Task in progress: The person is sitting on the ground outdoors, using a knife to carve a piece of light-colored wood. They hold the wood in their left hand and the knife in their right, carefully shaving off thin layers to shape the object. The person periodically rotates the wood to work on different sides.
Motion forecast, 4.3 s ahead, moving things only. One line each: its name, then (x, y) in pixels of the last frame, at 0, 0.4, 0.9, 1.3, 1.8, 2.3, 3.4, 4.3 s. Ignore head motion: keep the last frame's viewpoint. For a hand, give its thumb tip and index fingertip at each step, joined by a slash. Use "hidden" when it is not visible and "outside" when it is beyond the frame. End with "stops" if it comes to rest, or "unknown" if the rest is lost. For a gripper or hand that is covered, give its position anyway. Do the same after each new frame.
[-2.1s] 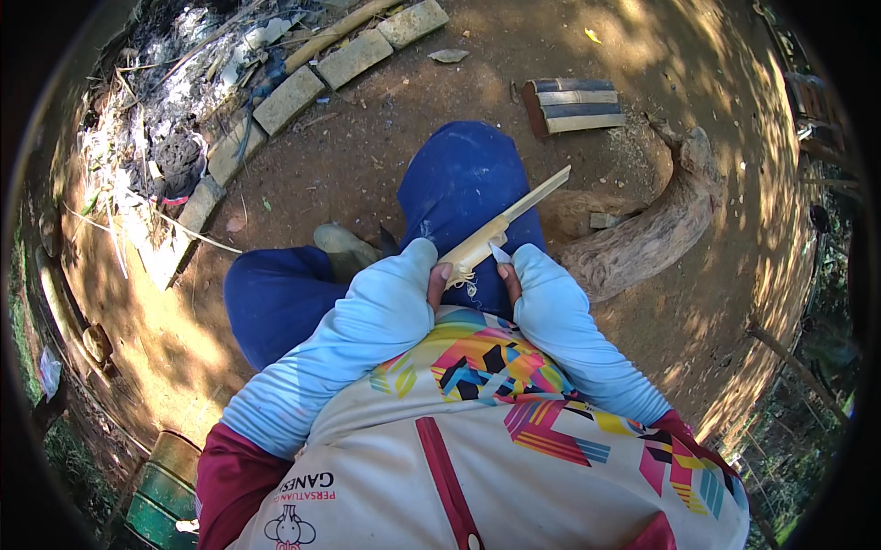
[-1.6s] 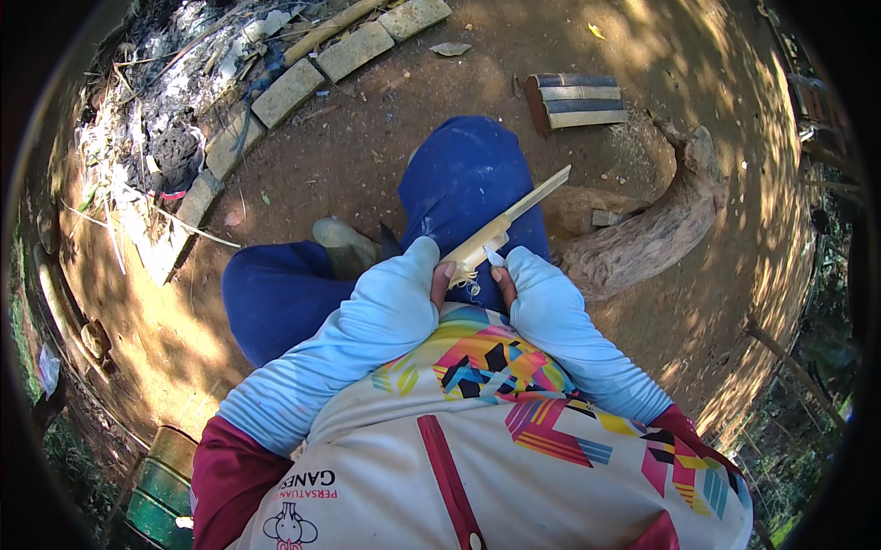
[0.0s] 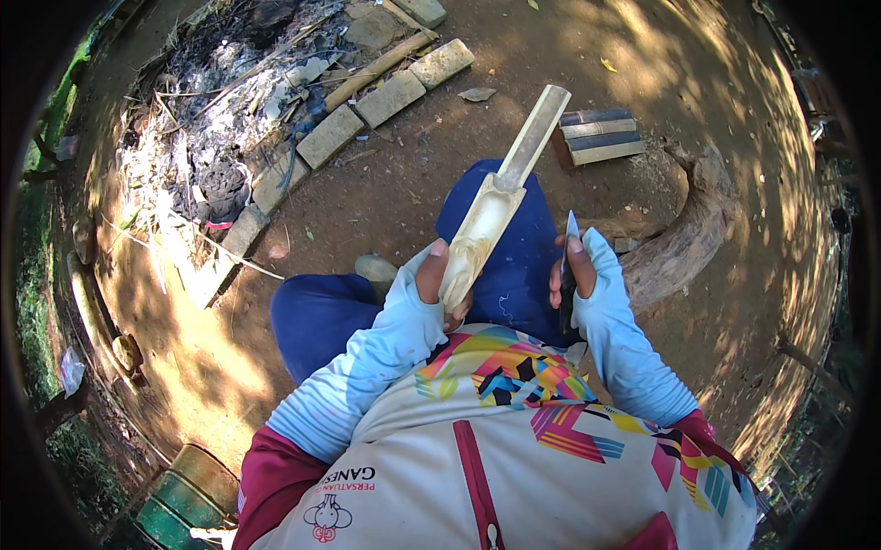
light-colored carved bamboo piece: (501, 194) (503, 191) (512, 194) (527, 212) (534, 225) (532, 227) stops
small carving knife: (570, 254) (572, 256) (559, 242) (539, 245) (537, 257) stops
left hand: (438, 235)/(471, 271) (441, 236)/(469, 269) (458, 249)/(468, 274) (487, 269)/(469, 279) (495, 271)/(481, 274) (493, 271)/(479, 275) (485, 270)/(475, 275) (485, 269)/(473, 275)
right hand: (573, 234)/(558, 246) (575, 238)/(565, 253) (561, 242)/(563, 257) (547, 252)/(559, 259) (541, 260)/(553, 270) stops

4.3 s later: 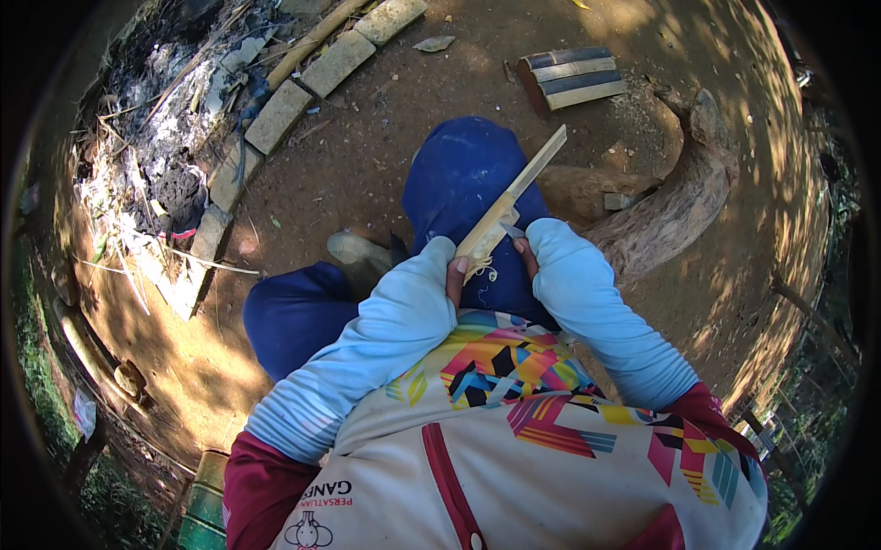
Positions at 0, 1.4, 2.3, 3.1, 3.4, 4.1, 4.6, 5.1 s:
small carving knife: (516, 234) (501, 263) (500, 261) (495, 263) (513, 244) (498, 262) (517, 229) (493, 261)
left hand: (458, 259)/(445, 264) (461, 258)/(447, 266) (458, 258)/(441, 248) (460, 257)/(445, 264) (452, 252)/(442, 245) (454, 248)/(439, 242) (450, 243)/(453, 258) (450, 241)/(457, 263)
right hand: (522, 242)/(537, 245) (506, 272)/(521, 275) (502, 271)/(516, 273) (505, 266)/(518, 270) (517, 257)/(532, 261) (505, 271)/(520, 276) (522, 241)/(537, 246) (500, 267)/(518, 273)

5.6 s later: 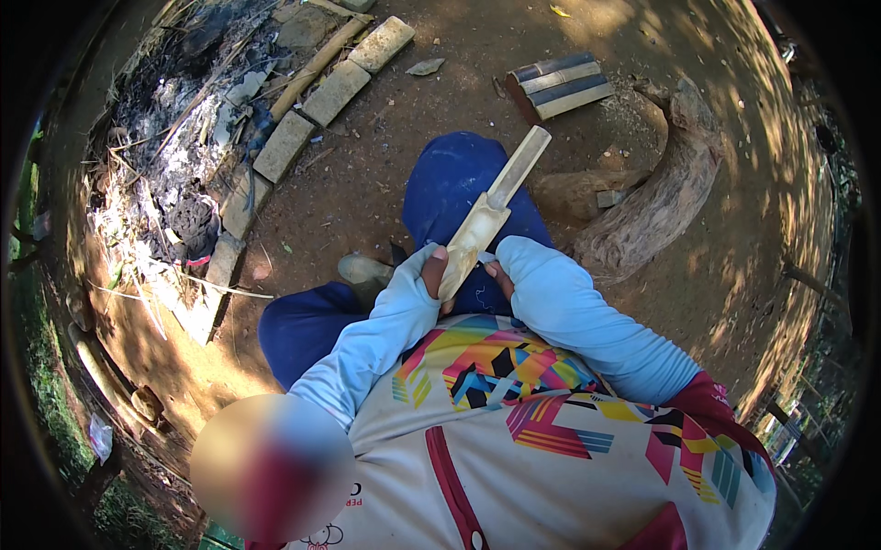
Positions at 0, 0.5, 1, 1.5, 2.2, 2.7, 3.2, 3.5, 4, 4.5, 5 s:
light-colored carved bamboo piece: (490, 212) (492, 211) (470, 180) (336, 106) (323, 233) (533, 271) (599, 207) (629, 218) (633, 226) (565, 207) (494, 255)
small carving knife: (489, 260) (488, 264) (525, 216) (510, 268) (518, 206) (638, 160) (665, 183) (682, 212) (666, 238) (650, 201) (596, 181)
left hand: (446, 245)/(454, 263) (447, 245)/(455, 263) (431, 240)/(450, 255) (387, 241)/(383, 193) (480, 248)/(445, 185) (570, 274)/(565, 254) (622, 194)/(607, 192) (652, 203)/(634, 217) (650, 202)/(632, 228) (578, 207)/(565, 209) (495, 253)/(517, 248)
right hand: (495, 266)/(511, 269) (497, 269)/(513, 272) (521, 224)/(524, 240) (501, 272)/(490, 243) (492, 210)/(486, 198) (620, 173)/(605, 164) (660, 199)/(652, 176) (679, 230)/(680, 202) (669, 263)/(672, 241) (637, 221)/(646, 195) (580, 186)/(572, 175)

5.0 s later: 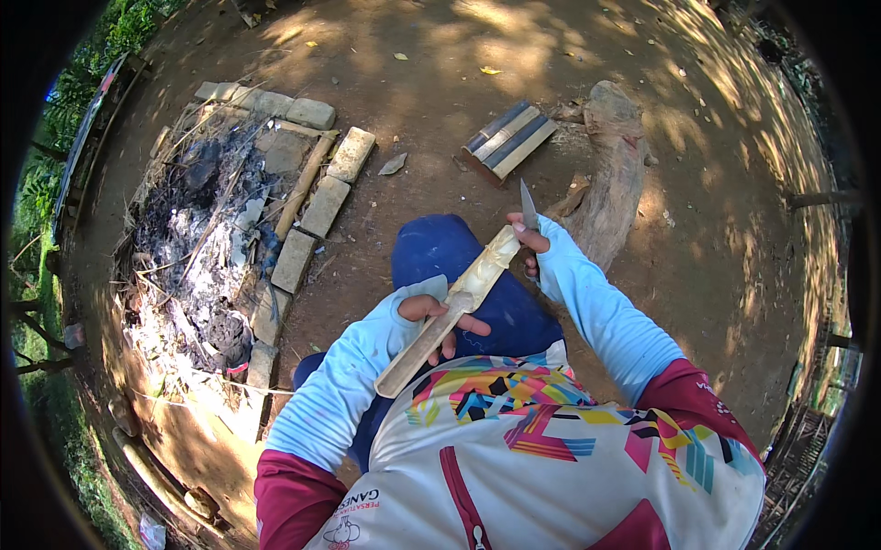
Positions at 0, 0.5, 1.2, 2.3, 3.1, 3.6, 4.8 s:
light-colored carved bamboo piece: (457, 305) (466, 203) (684, 121) (668, 157) (665, 161) (669, 160) (692, 161)
small carving knife: (530, 217) (575, 245) (652, 227) (657, 167) (658, 169) (657, 167) (663, 174)
left hand: (441, 301)/(472, 294) (374, 200)/(447, 182) (693, 74)/(683, 125) (734, 67)/(723, 104) (737, 75)/(723, 112) (742, 83)/(724, 118) (742, 101)/(716, 123)
right hand: (514, 227)/(512, 220) (551, 251)/(555, 248) (654, 255)/(657, 245) (669, 202)/(667, 191) (669, 204)/(668, 194) (667, 199)/(665, 194) (669, 194)/(661, 201)

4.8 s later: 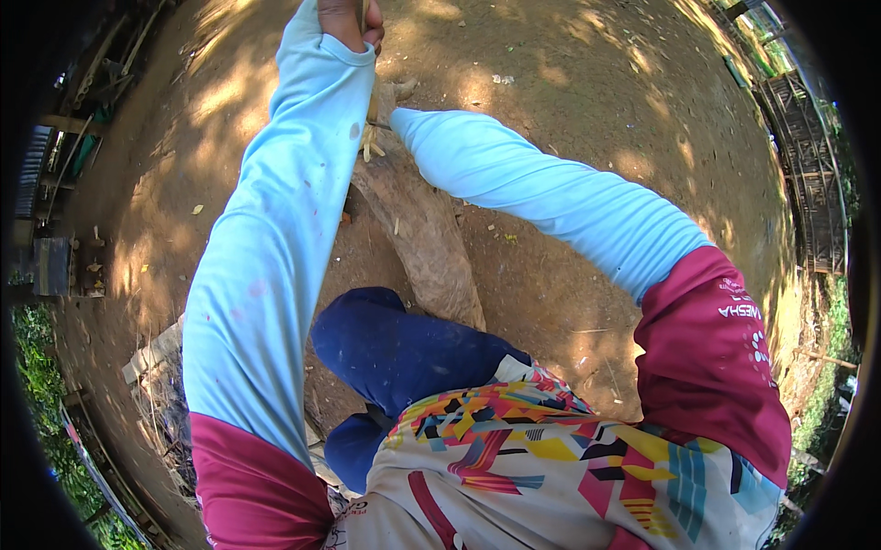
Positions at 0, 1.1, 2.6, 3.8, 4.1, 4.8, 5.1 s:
light-colored carved bamboo piece: (372, 96) (272, 78) (246, 103) (355, 111) (350, 114) stops
small carving knife: (384, 124) (370, 117) (484, 171) (380, 108) (371, 104) (375, 85) (382, 80)
left hand: outside/(358, 14) (208, 53)/(276, 58) (199, 85)/(238, 85) (320, 4)/(352, 34) (322, 4)/(355, 32) stops
right hand: (408, 137)/(416, 144) (342, 119)/(345, 147) (455, 191)/(472, 189) (425, 112)/(417, 104) (412, 101)/(407, 102) (415, 93)/(410, 95) (425, 107)/(423, 102)

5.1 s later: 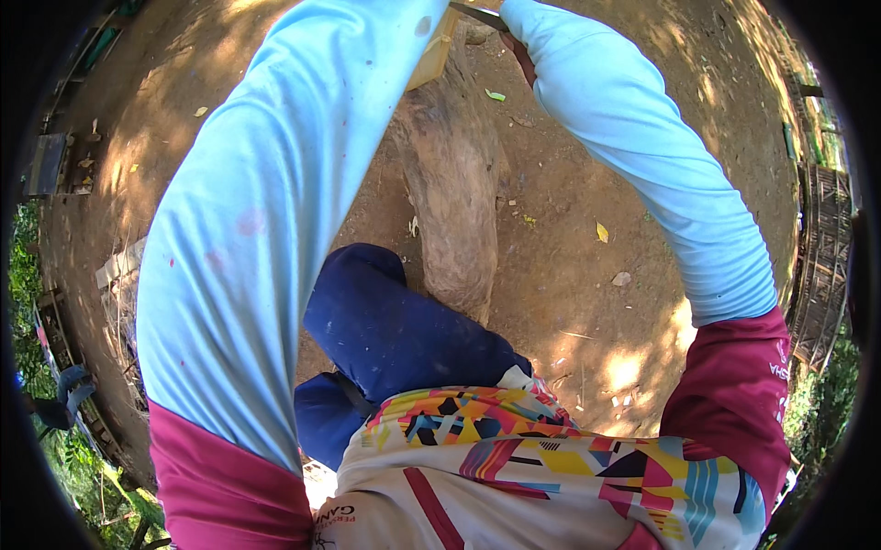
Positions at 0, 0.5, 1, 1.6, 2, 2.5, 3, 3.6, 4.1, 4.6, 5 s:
light-colored carved bamboo piece: (438, 44) (440, 48) (440, 49) (445, 45) (442, 46) (444, 61) (445, 65) (384, 60) (340, 60) (419, 6) (406, 14)
small carving knife: (487, 19) (479, 34) (483, 31) (477, 57) (474, 50) (477, 58) (475, 69) (479, 42) (484, 123) (517, 85) (512, 68)
right hand: (529, 73)/(529, 66) (530, 75)/(522, 65) (535, 79)/(527, 67) (535, 87)/(522, 73) (532, 81)/(522, 69) (517, 74)/(520, 76) (517, 90)/(508, 77) (535, 82)/(516, 65) (519, 153)/(509, 140) (528, 108)/(523, 97) (525, 90)/(521, 82)

